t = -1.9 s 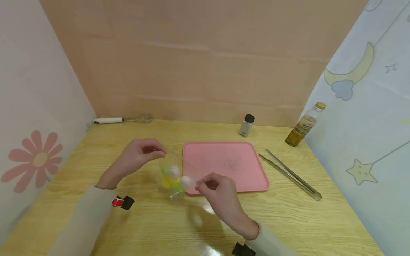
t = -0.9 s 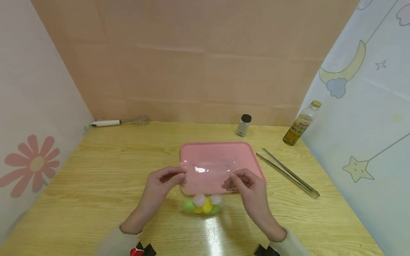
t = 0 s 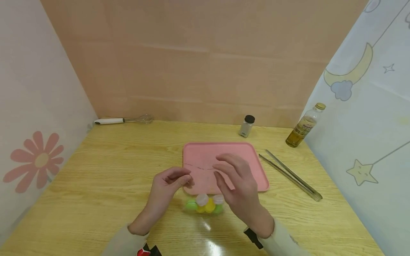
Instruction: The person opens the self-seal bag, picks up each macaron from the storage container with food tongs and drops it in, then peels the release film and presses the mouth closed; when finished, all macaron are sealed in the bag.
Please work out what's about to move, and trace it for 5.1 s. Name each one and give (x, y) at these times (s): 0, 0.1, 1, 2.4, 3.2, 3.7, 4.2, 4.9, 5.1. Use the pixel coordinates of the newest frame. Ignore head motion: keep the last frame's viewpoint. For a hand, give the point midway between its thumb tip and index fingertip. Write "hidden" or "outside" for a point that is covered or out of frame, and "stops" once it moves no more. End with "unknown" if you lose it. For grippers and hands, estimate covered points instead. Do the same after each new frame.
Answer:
clear self-seal bag of macarons: (205, 191) (204, 191) (200, 196) stops
right hand: (218, 170) (208, 171) (190, 170) (187, 172) (188, 170) (190, 168) (194, 164) (190, 171) (190, 172)

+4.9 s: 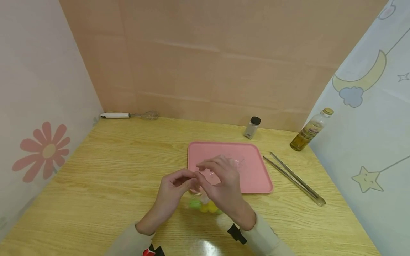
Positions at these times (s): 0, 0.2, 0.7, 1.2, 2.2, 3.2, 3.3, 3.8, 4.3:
clear self-seal bag of macarons: (204, 196) (204, 196) (204, 196) (206, 193) (210, 190) (214, 187) (214, 188) (213, 189) (212, 191)
thin clear release film strip: hidden hidden hidden hidden (219, 167) (254, 155) (257, 153) (271, 153) (273, 166)
right hand: (198, 171) (198, 172) (198, 174) (201, 173) (224, 160) (269, 135) (275, 133) (291, 132) (279, 147)

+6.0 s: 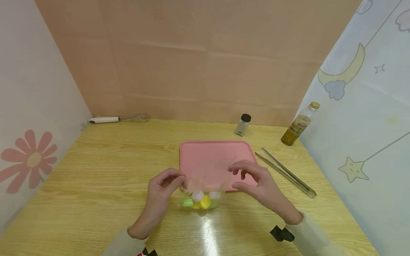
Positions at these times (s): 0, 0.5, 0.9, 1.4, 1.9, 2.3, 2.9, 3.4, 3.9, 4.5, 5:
left hand: (186, 180) (186, 179) (182, 175) (181, 173) (179, 173) (178, 178) (179, 179) (180, 177) (183, 178) (183, 172) (197, 176)
right hand: (235, 178) (229, 179) (232, 176) (232, 175) (234, 177) (235, 180) (236, 180) (235, 179) (233, 179) (234, 178) (219, 175)

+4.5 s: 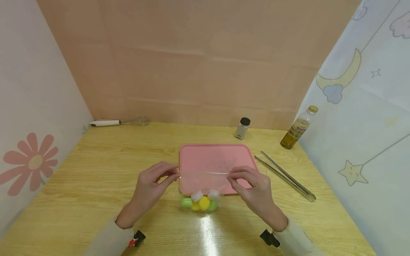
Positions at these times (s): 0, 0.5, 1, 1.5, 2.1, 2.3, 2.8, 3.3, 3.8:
clear self-seal bag of macarons: (201, 192) (201, 192) (201, 193) (200, 193) (201, 195) (200, 196) (197, 194) (169, 179) (155, 179)
left hand: (182, 174) (195, 178) (201, 181) (197, 183) (188, 184) (185, 185) (174, 181) (146, 165) (137, 157)
right hand: (233, 180) (217, 177) (208, 182) (211, 182) (225, 186) (226, 186) (224, 183) (194, 171) (178, 163)

